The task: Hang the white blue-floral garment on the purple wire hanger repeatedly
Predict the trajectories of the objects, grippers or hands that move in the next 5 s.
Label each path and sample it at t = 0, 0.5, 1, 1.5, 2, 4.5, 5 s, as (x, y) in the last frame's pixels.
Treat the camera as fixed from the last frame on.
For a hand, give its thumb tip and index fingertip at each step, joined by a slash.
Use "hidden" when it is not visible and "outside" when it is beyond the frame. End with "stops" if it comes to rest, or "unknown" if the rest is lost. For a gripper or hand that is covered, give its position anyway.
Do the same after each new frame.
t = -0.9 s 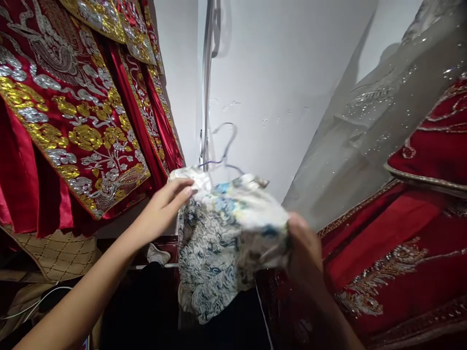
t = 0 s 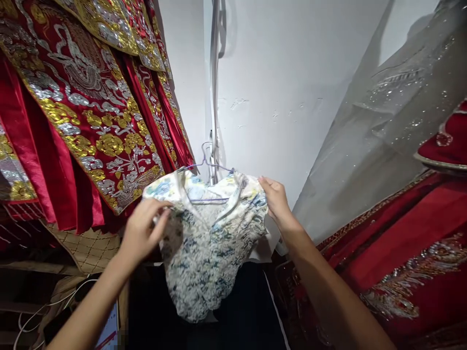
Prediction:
white blue-floral garment: (206, 238) (215, 234) (214, 224) (213, 235) (212, 236) (205, 252) (208, 276)
purple wire hanger: (207, 178) (211, 190) stops
left hand: (171, 215)/(175, 204) (217, 255)/(217, 261) (224, 247)/(220, 243) (220, 204)/(214, 196) (216, 221)/(210, 204) (184, 240)/(174, 256) unknown
right hand: (259, 178)/(255, 187) (266, 205)/(267, 204) (218, 261)/(217, 266) (224, 245)/(225, 242) (224, 198)/(220, 200) (225, 202)/(222, 196) (233, 219)/(234, 222)

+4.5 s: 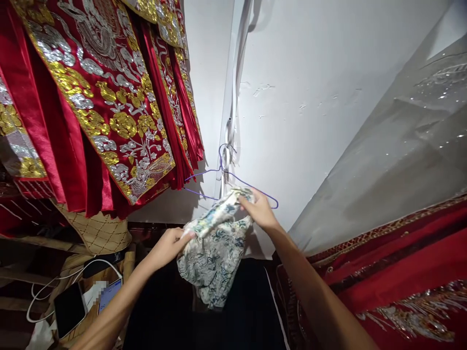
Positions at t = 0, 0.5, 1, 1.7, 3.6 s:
white blue-floral garment: (215, 248) (215, 271) (215, 248) (216, 247) (231, 232)
purple wire hanger: (228, 185) (228, 185) (228, 185) (246, 196) (227, 173)
right hand: (239, 198)/(236, 191) (245, 216)/(245, 219) (243, 220)/(245, 226) (236, 232)/(236, 232) unknown

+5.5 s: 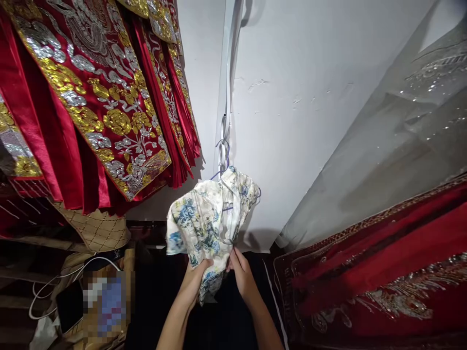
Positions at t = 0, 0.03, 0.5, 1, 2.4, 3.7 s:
white blue-floral garment: (210, 226) (209, 226) (209, 222) (211, 223) (221, 225) (210, 294)
left hand: (210, 260)/(205, 247) (211, 260)/(206, 247) (206, 259)/(198, 249) (215, 260)/(216, 268) (200, 236)/(201, 241) (202, 261)/(214, 271)
right hand: (233, 247)/(229, 259) (230, 248)/(227, 262) (218, 257)/(220, 272) (240, 186)/(240, 194) (220, 245)/(222, 257) (213, 311)/(211, 296)

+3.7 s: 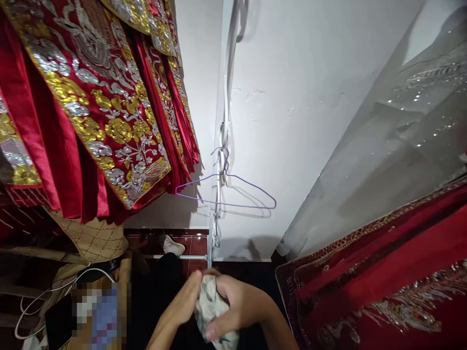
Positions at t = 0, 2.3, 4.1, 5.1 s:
white blue-floral garment: (212, 309) (228, 237) (208, 225) (212, 238)
purple wire hanger: (225, 191) (226, 179) (224, 172) (216, 188)
left hand: (203, 273)/(215, 283) (182, 193)/(183, 188) (187, 236)/(188, 230) (202, 259)/(198, 249)

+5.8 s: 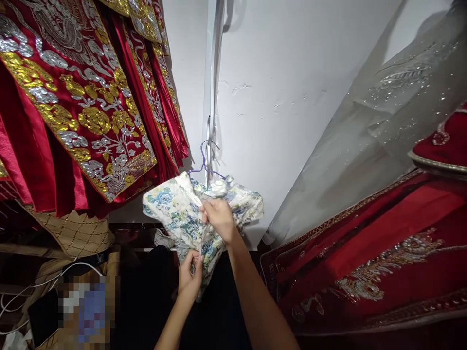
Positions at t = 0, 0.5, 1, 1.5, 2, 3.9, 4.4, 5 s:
white blue-floral garment: (201, 222) (203, 233) (197, 226) (208, 249) (208, 282) (208, 235) (214, 227) (213, 220)
left hand: (205, 257)/(203, 264) (201, 198)/(204, 192) (145, 228)/(152, 222) (198, 246)/(201, 253) (202, 261)/(206, 266) (170, 191)/(178, 185) (167, 178)/(169, 180) (173, 185)/(170, 190)
right hand: (204, 208)/(200, 217) (205, 197)/(203, 205) (194, 254)/(195, 266) (218, 238)/(210, 243) unknown

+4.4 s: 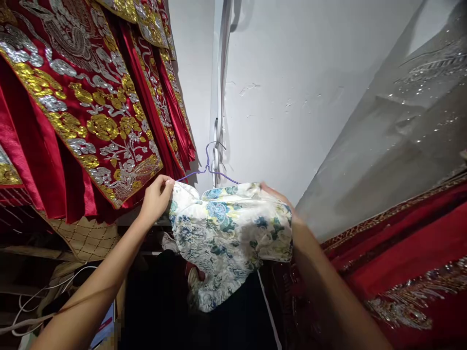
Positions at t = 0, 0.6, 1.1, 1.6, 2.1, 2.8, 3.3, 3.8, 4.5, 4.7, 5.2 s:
white blue-floral garment: (223, 233) (222, 226) (181, 288) (196, 242) (205, 235) (199, 235) (214, 224) (208, 234) (206, 235) stops
purple wire hanger: (209, 177) (213, 176) (150, 214) (221, 197) (217, 177) stops
left hand: (174, 182)/(175, 184) (179, 189)/(177, 194) (165, 181)/(181, 188) (164, 215)/(182, 222) (191, 249)/(190, 241) (182, 259)/(165, 252) (216, 267)/(217, 275) (208, 218)/(213, 205) (210, 204)/(211, 205) (210, 207)/(211, 207) (215, 194)/(217, 196)

